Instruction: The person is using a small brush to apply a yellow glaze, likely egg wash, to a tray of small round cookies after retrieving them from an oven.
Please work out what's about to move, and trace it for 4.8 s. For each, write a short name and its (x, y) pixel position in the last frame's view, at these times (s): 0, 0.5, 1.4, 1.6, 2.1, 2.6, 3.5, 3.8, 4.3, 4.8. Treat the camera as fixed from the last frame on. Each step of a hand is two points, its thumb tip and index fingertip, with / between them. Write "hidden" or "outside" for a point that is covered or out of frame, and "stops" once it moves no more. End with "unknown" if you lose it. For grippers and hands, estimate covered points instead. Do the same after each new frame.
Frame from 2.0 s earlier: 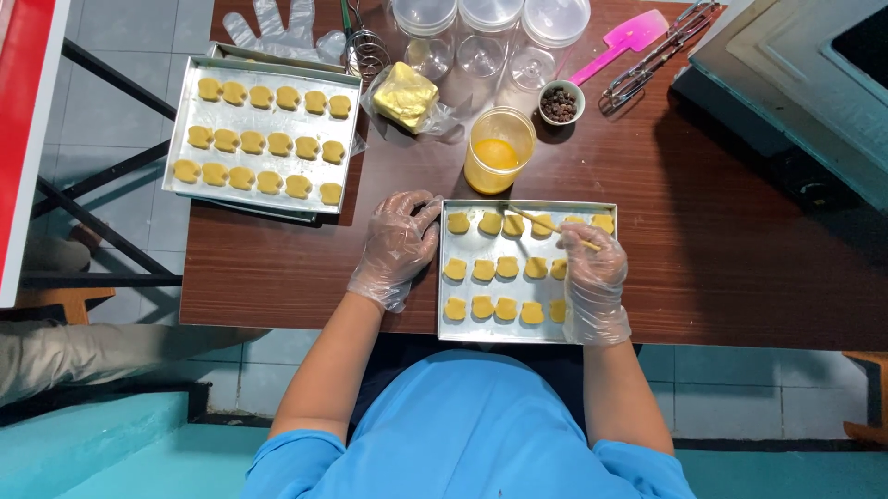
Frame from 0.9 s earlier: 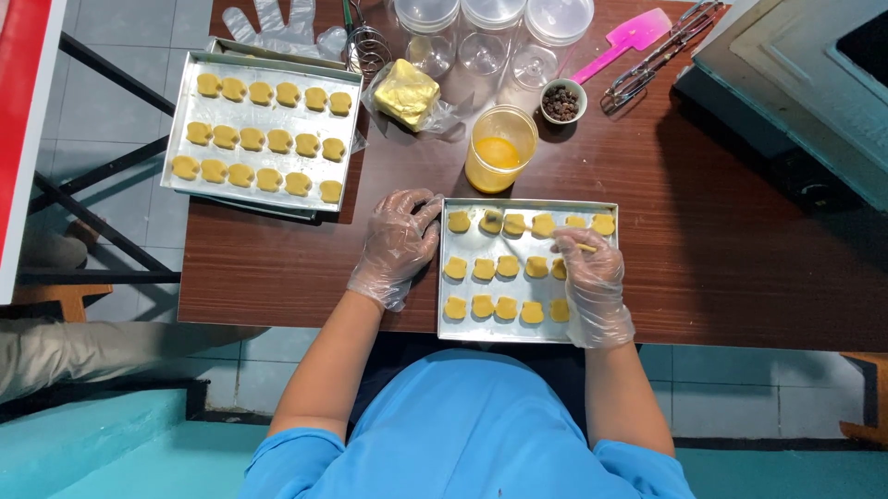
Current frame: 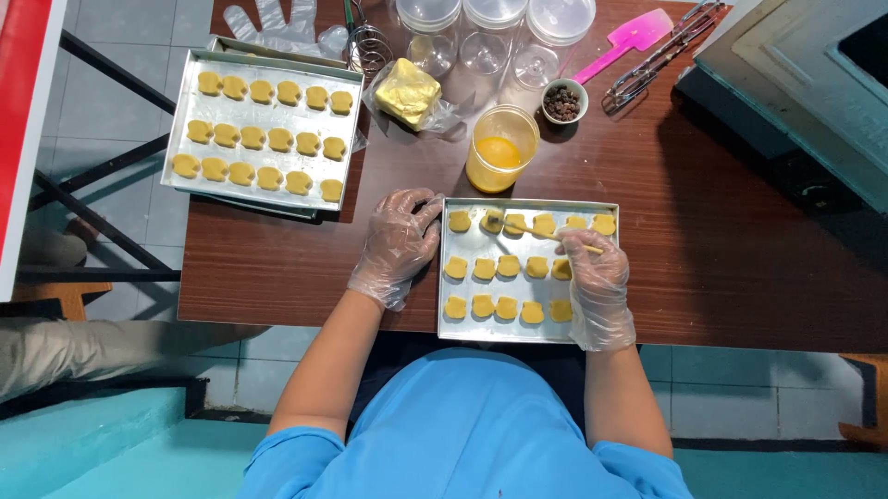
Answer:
small wooden-handled brush: (547, 236) (547, 236) (550, 230) (543, 231) (551, 230) (550, 237) (565, 233) (576, 228) (574, 237) (575, 241)
right hand: (560, 233)/(559, 238) (559, 236)/(558, 242) (561, 232)/(563, 234) (556, 234)/(557, 236) (562, 232)/(561, 236) (563, 236)/(561, 241) (580, 232)/(579, 235) (590, 227)/(587, 232) (588, 236)/(583, 248) (597, 239)/(591, 243)

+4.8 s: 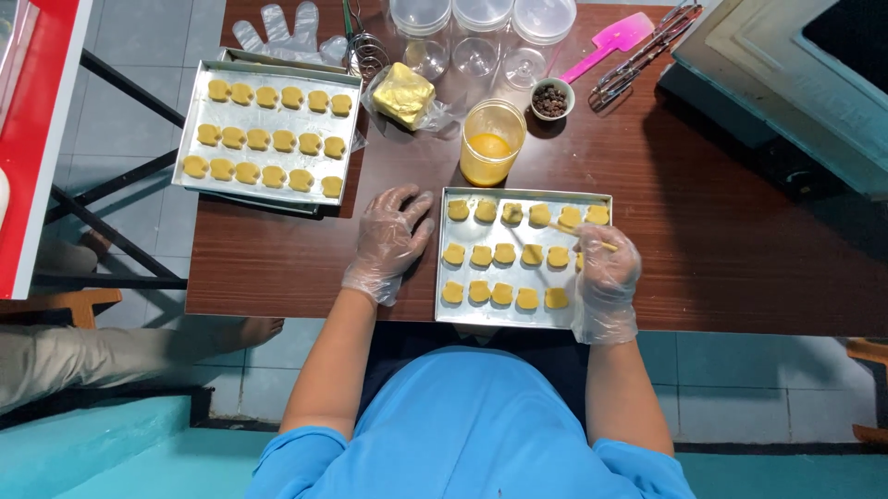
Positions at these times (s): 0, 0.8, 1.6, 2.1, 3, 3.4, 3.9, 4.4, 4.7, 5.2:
small wooden-handled brush: (563, 229) (567, 229) (569, 229) (569, 224) (560, 228) (573, 220) (614, 206) (506, 125) (502, 126) (539, 107)
left hand: (429, 222)/(430, 200) (423, 293)/(401, 248) (424, 294)/(402, 249) (424, 294)/(401, 248) (427, 265)/(412, 225) (429, 216)/(421, 180) (424, 160)/(433, 152) (408, 154)/(417, 151) (414, 151)/(422, 146) (415, 151)/(422, 146)
right hand: (584, 226)/(579, 230) (587, 225)/(582, 229) (593, 226)/(589, 227) (590, 223)/(584, 222) (576, 225)/(573, 234) (583, 216)/(583, 221) (654, 212)/(651, 218) (501, 111)/(505, 114) (500, 126)/(504, 121) (581, 81)/(574, 92)

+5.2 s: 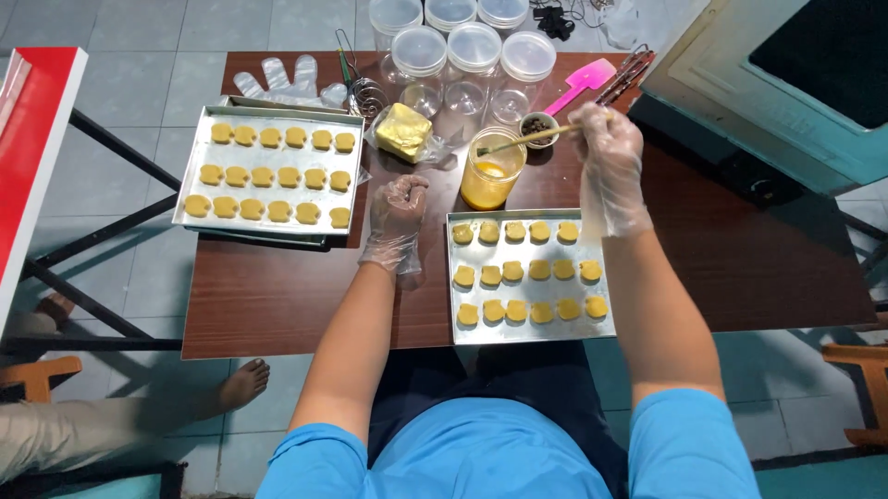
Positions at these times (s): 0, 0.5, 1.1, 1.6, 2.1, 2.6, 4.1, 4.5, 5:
small wooden-handled brush: (541, 134) (546, 147) (530, 159) (571, 177) (597, 222) (591, 226) (595, 222) (588, 231) (597, 225)
left hand: (419, 185)/(425, 181) (404, 186)/(415, 192) (426, 187)/(420, 196) (424, 186)/(418, 192) (425, 187)/(418, 196) stops
right hand: (578, 110)/(572, 119) (576, 128)/(582, 137) (560, 132)/(557, 141) (620, 155)/(610, 171) (625, 213)/(633, 216) (622, 216)/(627, 219) (623, 214)/(628, 219) (618, 217)/(622, 223) (626, 215)/(630, 220)

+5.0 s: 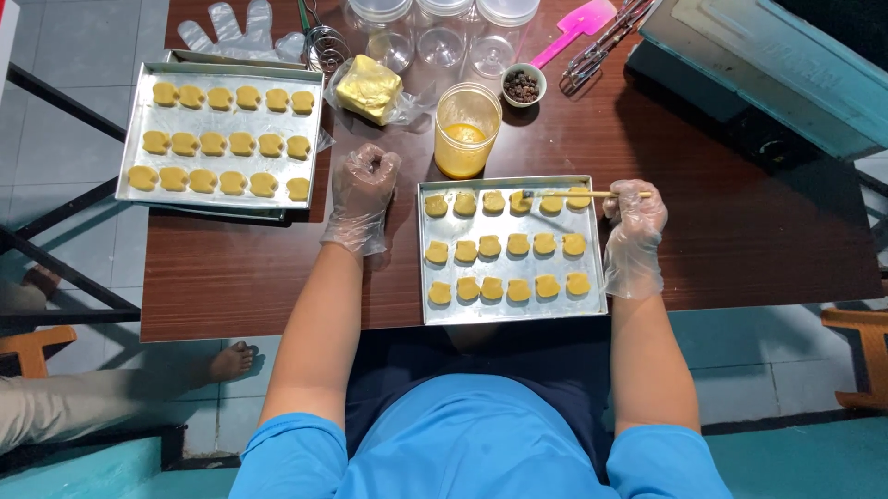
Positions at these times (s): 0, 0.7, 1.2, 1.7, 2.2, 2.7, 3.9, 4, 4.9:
left hand: (373, 158)/(384, 169) (386, 154)/(385, 174) (387, 156)/(384, 168) (379, 154)/(383, 170) (387, 157)/(383, 177) (378, 154)/(383, 172) (391, 152)/(384, 174) stops
right hand: (618, 182)/(621, 189) (611, 184)/(609, 193) (620, 186)/(618, 193) (624, 185)/(621, 192) (619, 182)/(616, 191) (608, 183)/(607, 192) (615, 181)/(611, 188) (604, 187)/(602, 193) (608, 182)/(604, 188)

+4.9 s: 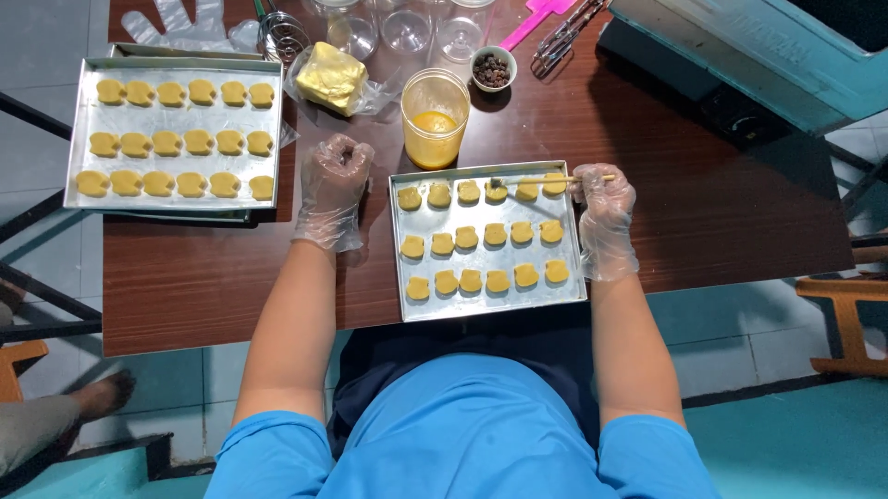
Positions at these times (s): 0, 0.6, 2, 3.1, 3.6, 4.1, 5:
right hand: (585, 167)/(581, 172) (592, 163)/(589, 168) (587, 167)/(585, 171) (588, 169)/(584, 176) (597, 163)/(592, 170) (595, 163)/(591, 167) (605, 159)/(597, 166)

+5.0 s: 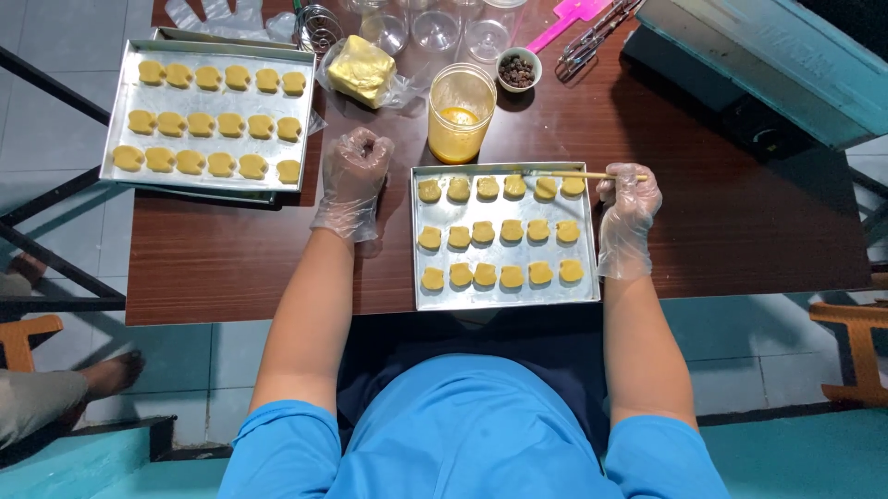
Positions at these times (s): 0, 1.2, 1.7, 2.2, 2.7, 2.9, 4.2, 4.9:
small wooden-handled brush: (584, 175) (580, 180) (576, 182) (571, 186) (573, 178) (572, 176) (546, 193) (547, 188)
left hand: (379, 141)/(375, 158) (380, 149)/(373, 156) (383, 144)/(378, 155) (381, 148)/(377, 158) (383, 148)/(380, 155) (385, 150)/(381, 157) (395, 157)/(388, 161) (409, 162)/(408, 161)
right hand: (623, 164)/(615, 170) (619, 167)/(609, 174) (611, 172)/(605, 176) (607, 171)/(604, 178) (605, 171)/(602, 176) (602, 169)/(599, 174) (570, 188)/(576, 194) (572, 184)/(576, 188)

